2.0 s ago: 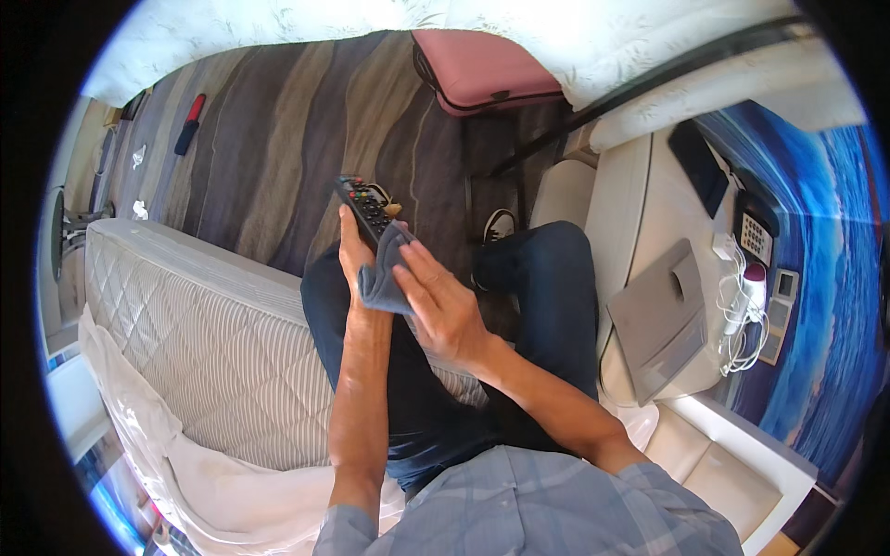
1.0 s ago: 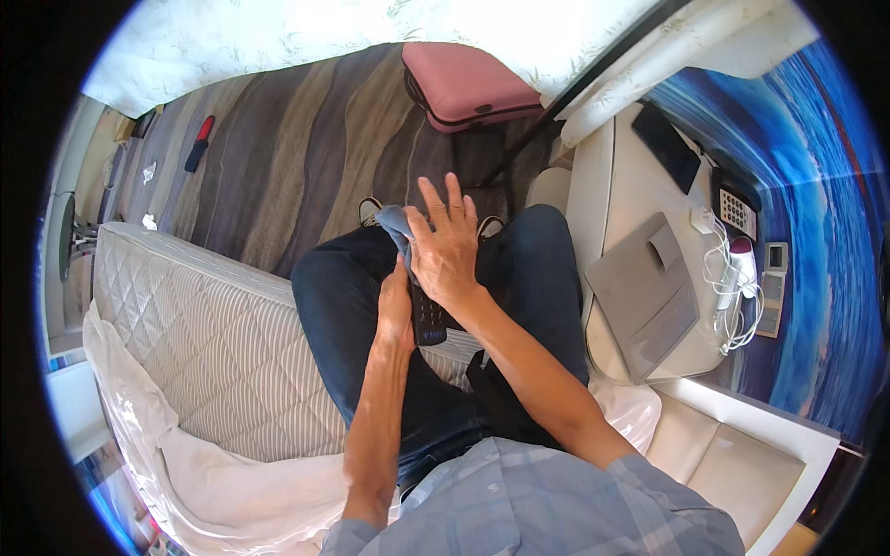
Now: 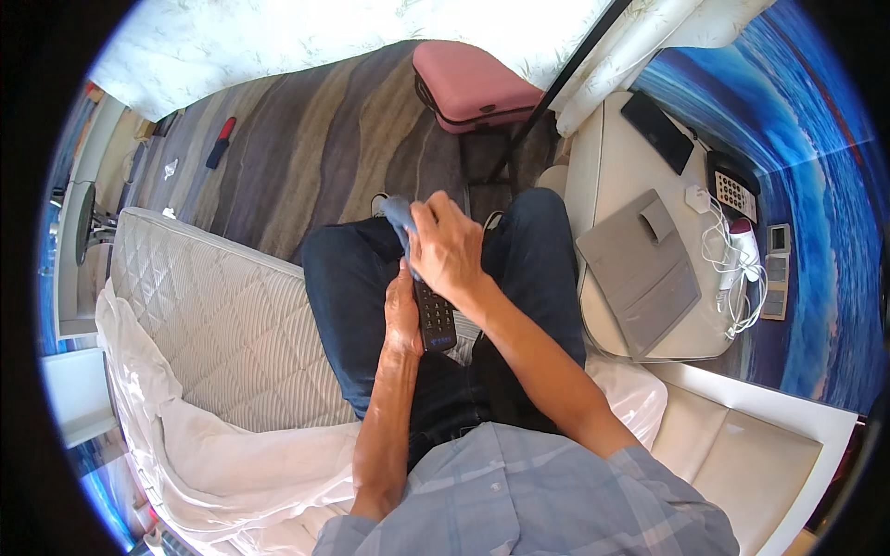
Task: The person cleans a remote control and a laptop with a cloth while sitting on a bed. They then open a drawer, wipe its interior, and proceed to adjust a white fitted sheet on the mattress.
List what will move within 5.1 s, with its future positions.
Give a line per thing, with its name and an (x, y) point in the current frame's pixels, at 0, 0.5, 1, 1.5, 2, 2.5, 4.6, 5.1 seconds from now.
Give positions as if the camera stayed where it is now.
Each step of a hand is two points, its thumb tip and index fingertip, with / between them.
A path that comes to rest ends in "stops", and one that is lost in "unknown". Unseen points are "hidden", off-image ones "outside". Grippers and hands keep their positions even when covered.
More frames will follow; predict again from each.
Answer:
black remote control: (432, 299) (413, 259) (411, 254) (421, 244) (402, 232) (418, 268) (424, 274) (406, 269)
blue-gray cleaning cloth: (400, 222) (406, 293) (466, 317) (438, 286) (417, 265) (484, 278) (422, 374) (438, 341)
left hand: (399, 263)/(425, 262) (384, 278)/(408, 278) (373, 234)/(414, 224) (406, 247)/(434, 256) (393, 256)/(418, 258) (397, 247)/(428, 245) (401, 246)/(443, 249) (382, 244)/(404, 241)
right hand: (417, 228)/(418, 212) (412, 296)/(420, 284) (477, 313)/(486, 303) (446, 298)/(452, 258) (430, 266)/(434, 231) (497, 276)/(498, 254) (439, 395)/(425, 384) (456, 350)/(451, 329)

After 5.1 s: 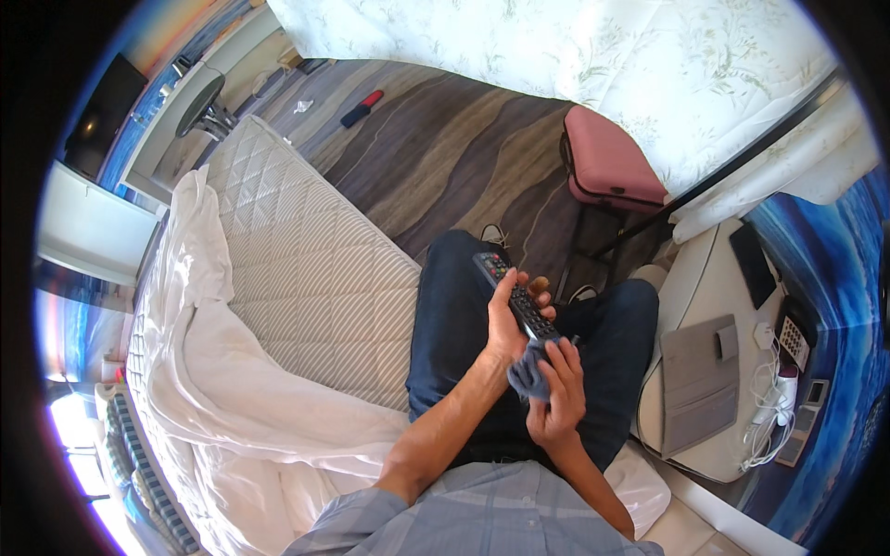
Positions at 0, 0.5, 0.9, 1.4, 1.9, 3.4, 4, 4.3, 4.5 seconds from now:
black remote control: (521, 302) (542, 303) (560, 303) (561, 358) hidden (712, 361) (708, 340) (710, 351) (710, 350)
blue-gray cleaning cloth: (531, 371) (576, 363) (546, 358) (597, 282) (514, 325) (712, 375) (677, 338) (681, 365) (687, 340)
left hand: (512, 272)/(530, 278) (521, 277)/(557, 285) (553, 294)/(565, 299) (570, 313)/(577, 342) (516, 302)/(547, 295) (665, 334)/(656, 318) (659, 324)/(653, 311) (658, 325)/(652, 319) (661, 333)/(652, 318)
right hand: (543, 385)/(547, 366) (584, 369)/(575, 341) (561, 355)/(560, 330) (606, 277)/(611, 257) (522, 344)/(537, 311) (693, 392)/(716, 380) (657, 353)/(672, 334) (662, 375)/(680, 358) (669, 352)/(685, 336)

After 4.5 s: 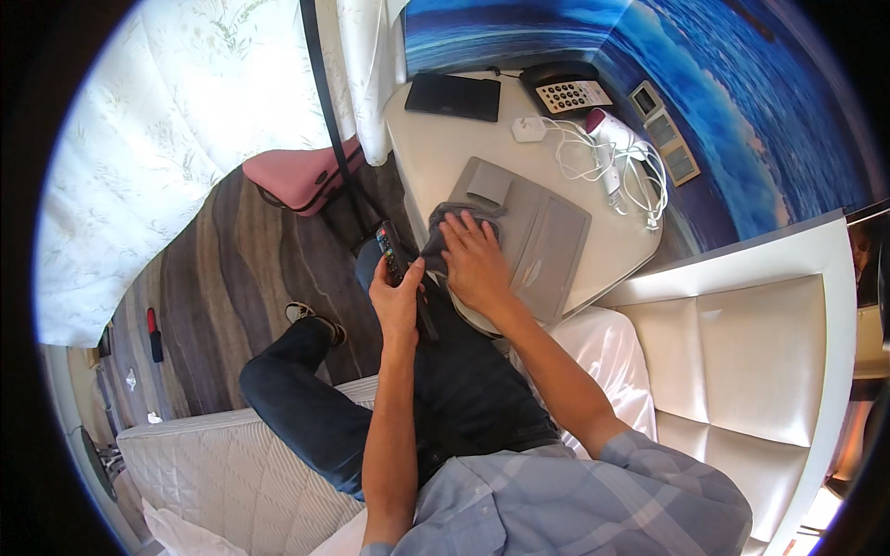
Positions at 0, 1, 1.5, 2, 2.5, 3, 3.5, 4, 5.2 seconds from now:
black remote control: (402, 272) (502, 203) (505, 195) (494, 218) (491, 233) (491, 233) (491, 233) (491, 233) hidden
blue-gray cleaning cloth: (452, 229) (493, 292) (492, 293) (493, 296) (534, 356) (534, 352) (557, 336) (555, 327) (476, 343)
gray folding case: (510, 238) (510, 238) (510, 238) (509, 236) (511, 237) (511, 239) (511, 243) (513, 241) (484, 231)
left hand: (416, 261)/(404, 255) (483, 235)/(457, 223) (497, 218)/(468, 209) (472, 266)/(436, 256) (470, 255)/(435, 243) (467, 266)/(436, 253) (477, 294)/(437, 268) (478, 293)/(441, 270) (426, 267)/(420, 260)
right hand: (450, 256)/(446, 229) (503, 313)/(492, 296) (503, 315)/(490, 299) (505, 318)/(494, 300) (558, 333)/(546, 331) (558, 327)/(553, 330) (577, 311)/(578, 317) (573, 304)/(578, 298) (480, 309)/(480, 284)

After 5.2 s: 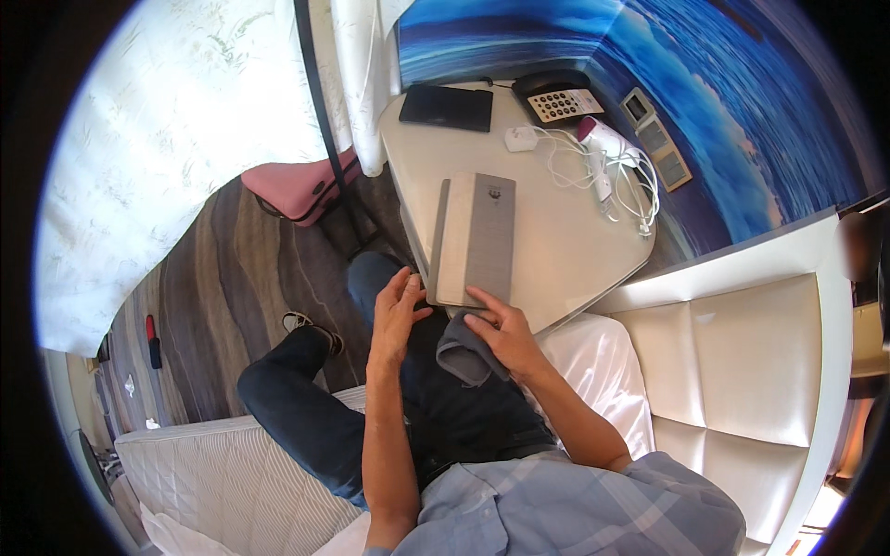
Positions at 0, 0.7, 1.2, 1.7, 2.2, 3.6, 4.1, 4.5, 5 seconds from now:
blue-gray cleaning cloth: (467, 350) (461, 202) (456, 289) (484, 185) (474, 274) (486, 218) (537, 226) (458, 244) (425, 232)
gray folding case: (473, 240) (468, 242) (468, 242) (468, 242) (468, 242) (460, 250) (507, 257) (442, 258) (446, 265)
left hand: (417, 276)/(412, 270) (434, 275)/(428, 281) (418, 272)/(418, 277) (439, 271)/(425, 275) (423, 270)/(427, 281) (415, 282)/(432, 292) (503, 346)/(510, 302) (465, 315)/(435, 273) (457, 321)/(431, 285)
right hand: (471, 317)/(471, 293) (458, 229)/(456, 200) (458, 322)/(444, 295) (484, 207)/(488, 181) (468, 311)/(471, 296) (482, 237)/(496, 219) (529, 244)/(549, 227) (497, 266)/(495, 248) (459, 254)/(448, 230)

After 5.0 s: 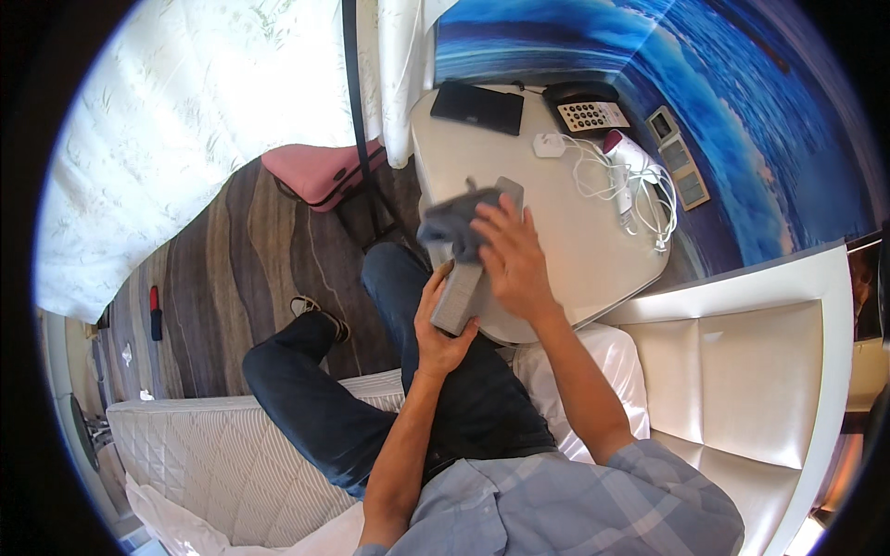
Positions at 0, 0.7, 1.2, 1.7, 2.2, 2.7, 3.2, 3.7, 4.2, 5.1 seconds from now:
blue-gray cleaning cloth: (456, 225) (417, 260) (484, 232) (429, 225) (470, 259) (523, 307) (507, 296) (440, 182) (454, 236) (428, 126)
gray folding case: (473, 260) (457, 238) (447, 251) (448, 246) (446, 245) (549, 229) (555, 224) stops
left hand: (477, 317)/(455, 279) (373, 288)/(407, 262) (364, 284)/(407, 254) (387, 279)/(411, 258) (407, 273)/(414, 256) (514, 207)/(516, 209) (419, 208)/(401, 201) (407, 236)/(406, 230) (397, 234)/(403, 230) (406, 229)/(411, 227)
right hand: (487, 251)/(479, 226) (426, 308)/(421, 274) (464, 264)/(478, 234) (433, 258)/(435, 231) (470, 289)/(477, 266) (533, 324)/(537, 308) (513, 327)/(517, 302) (439, 213)/(442, 179) (444, 264)/(455, 255) (421, 150)/(426, 141)

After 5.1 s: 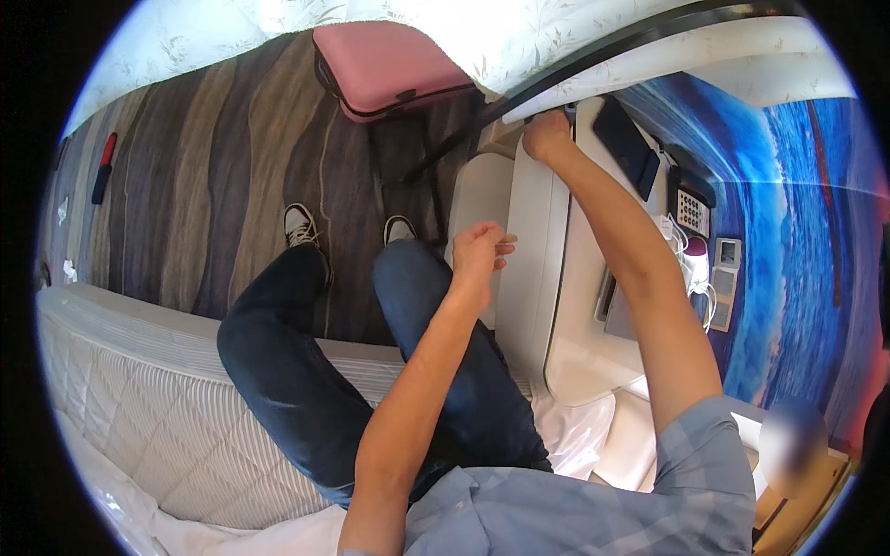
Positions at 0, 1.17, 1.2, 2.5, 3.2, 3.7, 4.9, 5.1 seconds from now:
blue-gray cleaning cloth: (553, 114) (506, 354) (512, 349) (581, 369) (578, 353) (594, 350) (542, 377) (531, 382)
left hand: (502, 230)/(505, 229) (516, 288)/(517, 278) (515, 288)/(516, 279) (598, 390)/(597, 380) (599, 380)/(600, 370) (607, 381)/(607, 372) (614, 379)/(617, 367) (604, 346)/(604, 338)
right hand: (532, 133)/(538, 124) (521, 389)/(521, 366) (514, 379)/(515, 356) (602, 373)/(596, 356) (578, 354)/(569, 338) (599, 349)/(584, 338) (583, 356)/(580, 340) (559, 362)/(549, 345)

